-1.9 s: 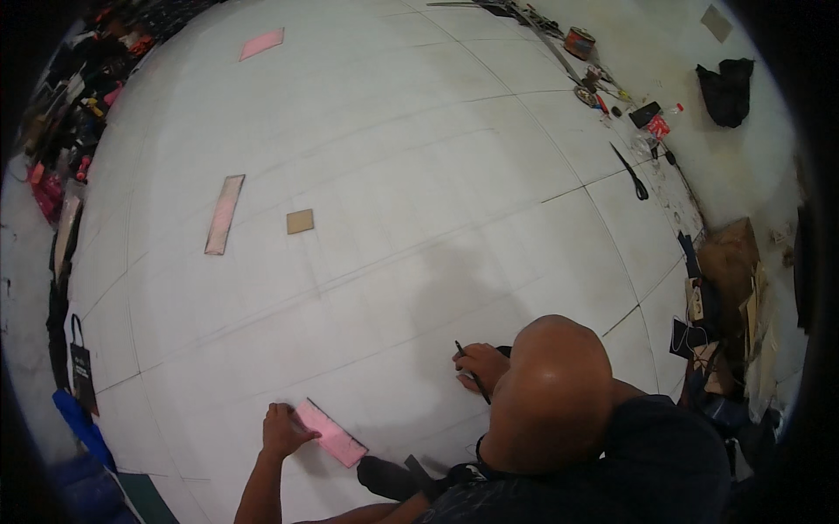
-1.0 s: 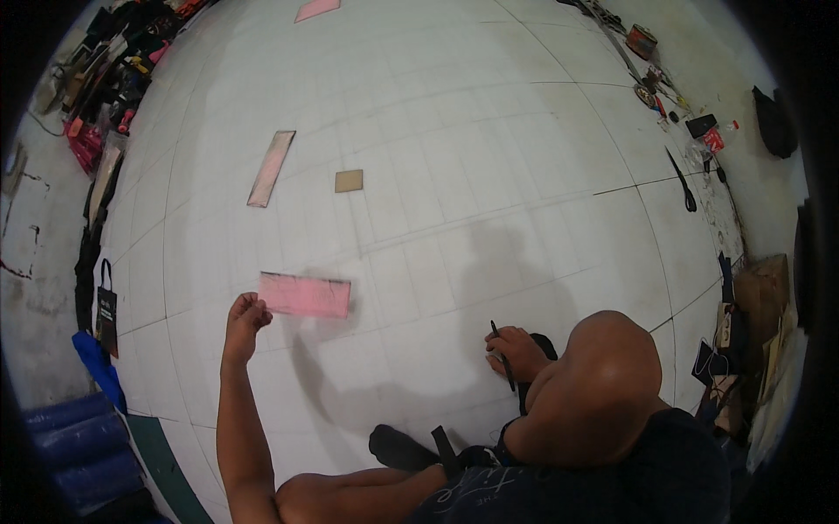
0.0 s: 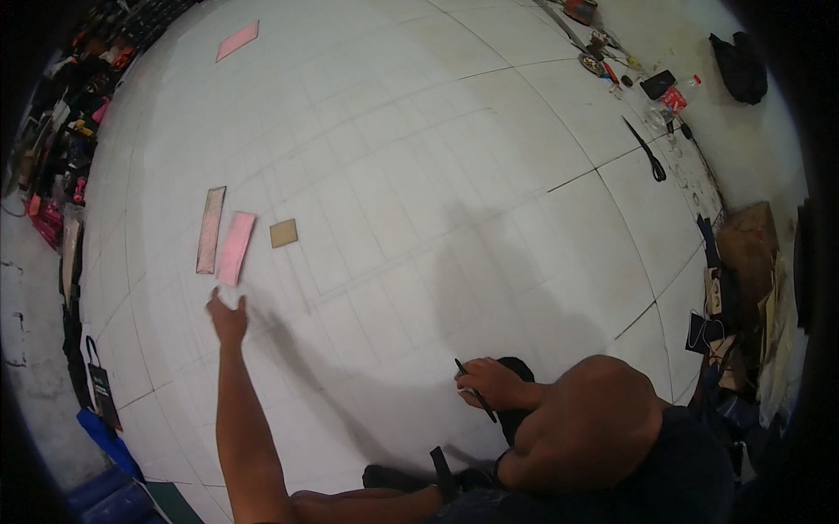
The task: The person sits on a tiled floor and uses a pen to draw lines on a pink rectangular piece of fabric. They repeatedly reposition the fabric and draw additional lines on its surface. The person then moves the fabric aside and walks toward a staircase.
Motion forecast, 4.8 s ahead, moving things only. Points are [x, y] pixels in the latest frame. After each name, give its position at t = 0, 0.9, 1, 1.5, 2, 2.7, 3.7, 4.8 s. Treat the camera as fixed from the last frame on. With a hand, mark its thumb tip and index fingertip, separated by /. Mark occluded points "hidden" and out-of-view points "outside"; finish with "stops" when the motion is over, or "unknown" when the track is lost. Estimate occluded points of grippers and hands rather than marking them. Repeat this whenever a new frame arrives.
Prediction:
small brown cardboard square: [283, 233] [301, 277] [301, 291] [293, 366] [212, 454] [213, 441] [215, 436] hidden
black pen: [476, 390] [482, 384] [485, 382] [487, 368] [491, 347] [390, 271] [338, 375] [380, 406]
left hand: [241, 298]/[213, 287] [323, 286]/[303, 270] [319, 301]/[300, 284] [295, 361]/[284, 354] [215, 458]/[213, 454] [225, 438]/[217, 439] [238, 436]/[228, 438] [224, 439]/[222, 439]
right hand: [464, 395]/[463, 386] [477, 395]/[474, 388] [478, 393]/[474, 387] [482, 380]/[479, 373] [489, 363]/[488, 357] [385, 276]/[373, 274] [331, 386]/[328, 368] [334, 402]/[339, 380]

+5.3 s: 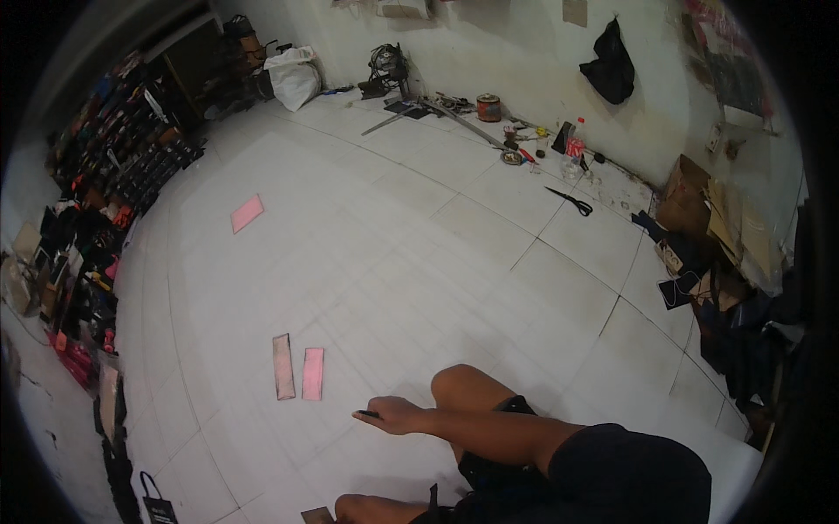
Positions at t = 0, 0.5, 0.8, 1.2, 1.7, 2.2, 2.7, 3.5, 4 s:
small brown cardboard square: [317, 517] [375, 506] [366, 506] [369, 502] [372, 498] [385, 489] [386, 487] outside outside
black pen: [374, 415] [355, 418] [353, 418] [361, 415] [360, 414] [361, 415] [367, 413] [392, 488] [493, 515]
left hand: [323, 520]/[321, 519] [382, 509]/[357, 508] [376, 510]/[344, 510] [384, 504]/[354, 507] [389, 494]/[380, 495] [392, 484]/[383, 482] [391, 481]/[394, 483] outside outside
right hand: [358, 420]/[377, 421] [355, 425]/[365, 420] [353, 426]/[361, 421] [361, 423]/[369, 418] [361, 423]/[371, 419] [361, 424]/[373, 421] [367, 423]/[378, 419] [387, 500]/[405, 491] [476, 506]/[488, 518]

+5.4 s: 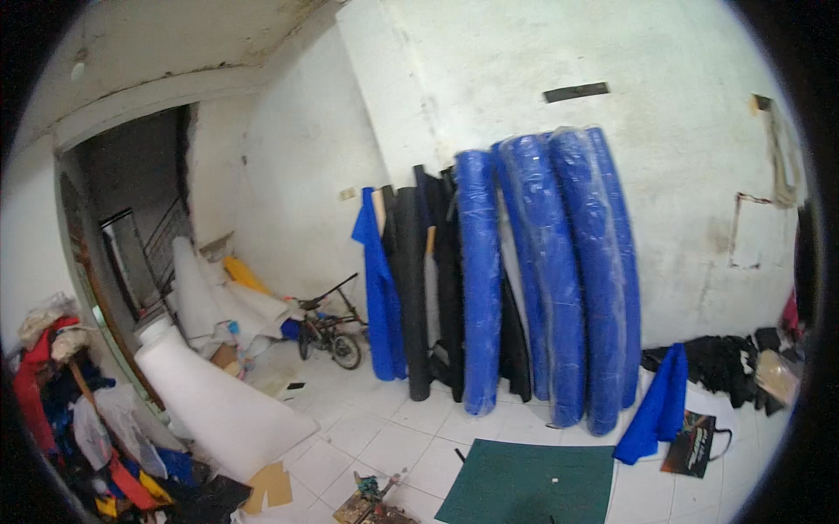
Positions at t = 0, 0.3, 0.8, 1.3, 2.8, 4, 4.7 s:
black pen: hidden [633, 428] hidden hidden hidden hidden [262, 345]
left hand: outside [391, 512]/[395, 511] [405, 441]/[410, 445] [370, 389]/[373, 391] [253, 336]/[254, 337] [220, 343]/[221, 344] [208, 353]/[207, 355]
right hand: outside [626, 426]/[626, 431] [547, 431]/[555, 434] [473, 385]/[483, 382] [305, 344]/[311, 344] [261, 344]/[265, 345] [261, 347]/[263, 348]

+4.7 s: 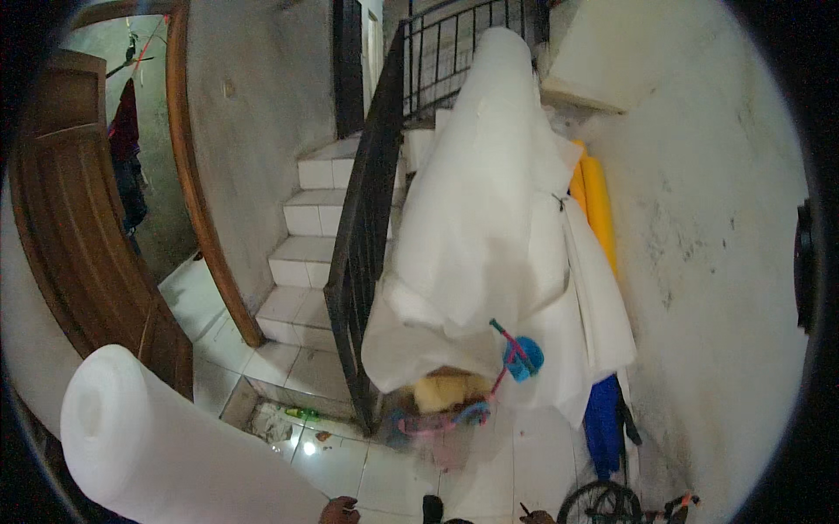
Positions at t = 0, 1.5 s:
black pen: [527, 512] [528, 429]
left hand: [358, 509]/[355, 498] outside
right hand: [522, 518]/[522, 519] [525, 439]/[530, 440]

